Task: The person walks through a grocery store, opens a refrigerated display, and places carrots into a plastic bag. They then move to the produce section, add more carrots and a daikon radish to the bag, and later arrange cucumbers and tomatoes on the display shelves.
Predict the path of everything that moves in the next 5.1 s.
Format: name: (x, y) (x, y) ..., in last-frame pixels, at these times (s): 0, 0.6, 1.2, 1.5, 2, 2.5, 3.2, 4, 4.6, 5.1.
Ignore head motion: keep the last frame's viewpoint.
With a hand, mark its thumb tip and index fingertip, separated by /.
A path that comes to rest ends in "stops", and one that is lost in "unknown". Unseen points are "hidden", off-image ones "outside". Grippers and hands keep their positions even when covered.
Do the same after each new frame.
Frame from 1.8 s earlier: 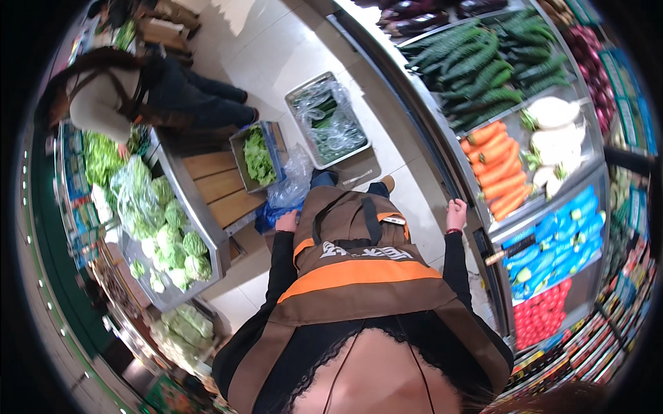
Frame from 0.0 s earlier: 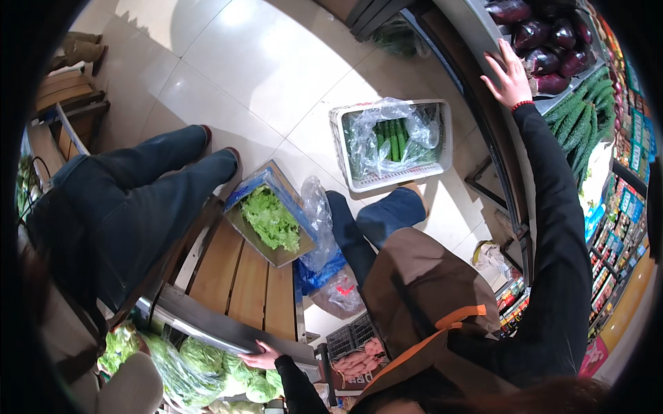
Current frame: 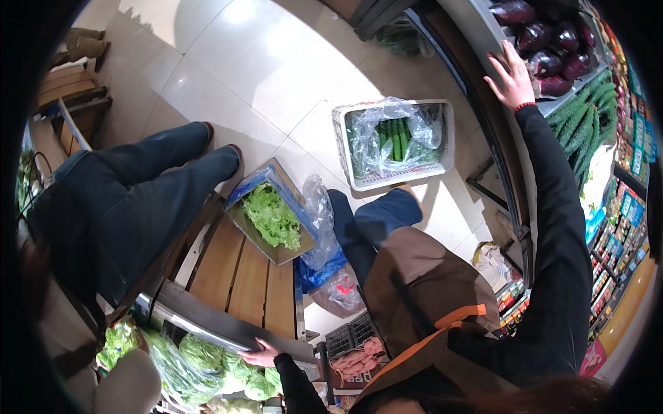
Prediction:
left hand: (254, 339)/(235, 352) (255, 335)/(236, 352) (256, 334)/(247, 352) (259, 336)/(247, 353) (255, 337)/(247, 355) (255, 337)/(245, 359) (441, 224)/(437, 223) (344, 237)/(344, 221) (374, 153)/(370, 137) (450, 159)/(439, 147)
right hand: (489, 74)/(490, 53) (487, 83)/(490, 53) outside outside outside outside (408, 60)/(406, 25) (272, 158)/(244, 163) (238, 226)/(239, 222) (386, 271)/(381, 263)

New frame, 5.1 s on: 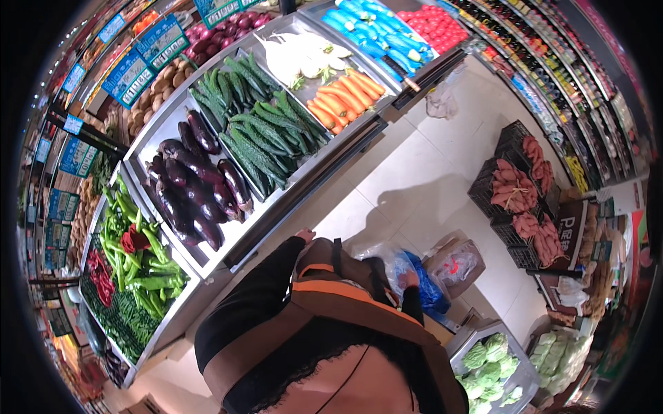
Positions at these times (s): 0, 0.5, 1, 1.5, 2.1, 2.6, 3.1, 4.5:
knife with wooden handle: (400, 72) (400, 72) (400, 72) (397, 66) (331, 79) (332, 90) (342, 83) (342, 83)
left hand: (317, 233)/(312, 237) (333, 241)/(331, 251) (352, 175)/(347, 181) (408, 82)/(411, 92) (341, 97)/(334, 106) (347, 112)/(324, 118) (444, 135)/(447, 148) (395, 79)/(387, 79)
right hand: (408, 267)/(402, 269) (428, 246)/(430, 250) (418, 117)/(423, 117) (407, 90)/(405, 96) (423, 86)/(419, 86) (447, 105)/(445, 106) (497, 145)/(489, 146) (449, 78)/(447, 77)

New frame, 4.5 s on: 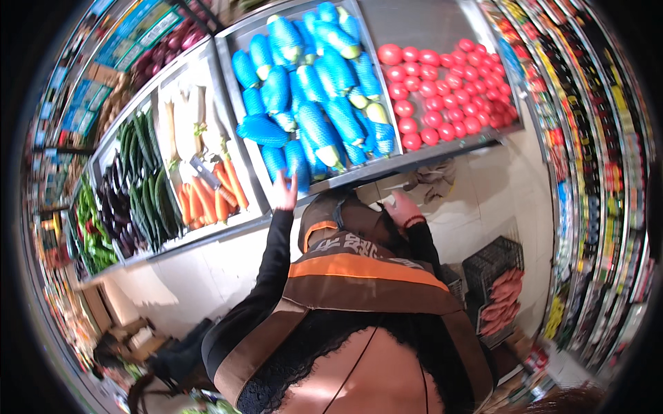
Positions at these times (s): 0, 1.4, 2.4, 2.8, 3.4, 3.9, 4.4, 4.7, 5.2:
large zucchini in blue foam net: (285, 38) (285, 38) (285, 38) (285, 38) (285, 38) (285, 38) (285, 38) (284, 38) (284, 97)
zucchini in blue foam net: (338, 39) (338, 39) (338, 39) (338, 39) (338, 39) (330, 40) (317, 77) stops
short zucchini in blue foam net: (262, 130) (262, 130) (262, 130) (262, 130) (277, 88) (267, 122) (267, 98) (263, 115) (263, 115)
left hand: (295, 176)/(286, 170) (307, 173)/(301, 187) (346, 218)/(345, 224) (326, 203)/(322, 203) (288, 93)/(262, 86) (280, 125)/(252, 118) (273, 83)/(254, 79) (302, 43)/(271, 31) (300, 109)/(276, 86)
right hand: (384, 203)/(392, 193) (340, 129)/(352, 109) (324, 126)/(320, 106) (352, 126)/(358, 102) (354, 125)/(357, 107) (333, 58)/(343, 35) (315, 93)/(331, 74) (325, 93)/(340, 79) (366, 93)/(377, 82)

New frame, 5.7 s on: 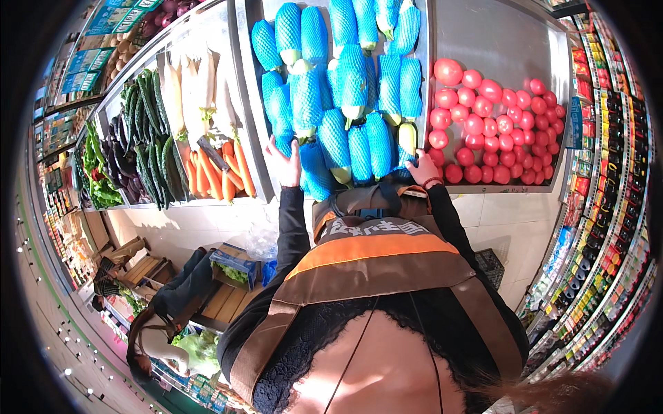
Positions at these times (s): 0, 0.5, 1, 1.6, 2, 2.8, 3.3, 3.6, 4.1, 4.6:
large zucchini in blue foam net: (307, 101) (307, 101) (307, 101) (307, 101) (310, 85) (383, 138) (308, 88) (300, 94) stops
zucchini in blue foam net: (353, 81) (353, 81) (353, 81) (350, 76) (426, 103) (412, 116) (403, 125) stops
short zucchini in blue foam net: (281, 109) (281, 109) (281, 109) (281, 109) (280, 117) (280, 117) (274, 97) (276, 91) (274, 90) (275, 98)
left hand: (295, 141)/(272, 138) (327, 161)/(301, 159) (300, 147)/(291, 149) (297, 117)/(280, 109) (322, 93)/(288, 74) (345, 127)/(351, 118) (289, 111)/(259, 106) (288, 100)/(261, 93) (297, 95)/(262, 89) (369, 52)/(367, 25)
right hand: (407, 163)/(416, 151) (406, 153)/(416, 138) (401, 128)/(412, 120) (335, 87)/(371, 64) (416, 110)/(437, 95) (378, 126)/(381, 114) (301, 90)/(324, 64) (328, 97)/(333, 84) (394, 52)/(411, 40) outside

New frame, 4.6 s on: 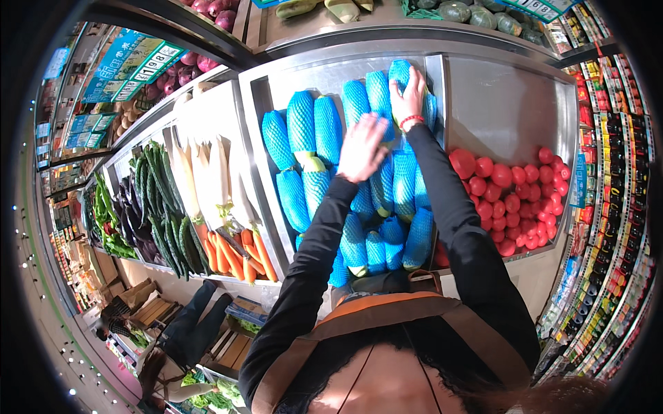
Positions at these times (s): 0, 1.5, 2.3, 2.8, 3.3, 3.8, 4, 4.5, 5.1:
red tomato: hidden hidden hidden hidden hidden (455, 257) (459, 264) (470, 276) (437, 273)
left hand: (384, 151)/(383, 122) (370, 243)/(352, 220) (376, 244)/(358, 228) (452, 279)/(443, 265) (445, 229)/(434, 213) (468, 273)/(459, 257) (482, 287)/(462, 264) (489, 297)/(479, 273) (428, 281)/(442, 266)
right hand: (390, 87)/(414, 67) (410, 244)/(427, 224) (434, 255)/(437, 249) (437, 256)/(438, 244) (462, 251)/(461, 245) (469, 252)/(454, 248) (472, 251)/(455, 253) (483, 270)/(468, 268) (463, 297)/(463, 262)

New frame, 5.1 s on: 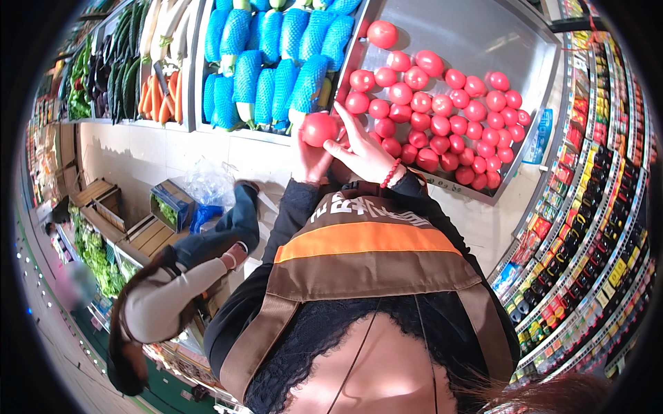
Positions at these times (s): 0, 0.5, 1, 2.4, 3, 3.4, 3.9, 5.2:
red tomato: (319, 129) (295, 70) (325, 16) stops
red tomato: hidden (364, 80) (364, 80) (294, 47) stops
left hand: (297, 120)/(322, 113) (315, 71)/(290, 63) (365, 91)/(368, 68) (339, 76)/(336, 64) (351, 143)/(366, 130) (341, 125)/(351, 109) (344, 127)/(345, 106) (363, 123)/(360, 104)
right hand: (329, 143)/(341, 103) (395, 151)/(402, 136) (392, 155)/(400, 140) (380, 151)/(393, 134) (402, 157)/(417, 153) (409, 141)/(424, 131) (416, 158)/(437, 154) (431, 149)/(443, 137)

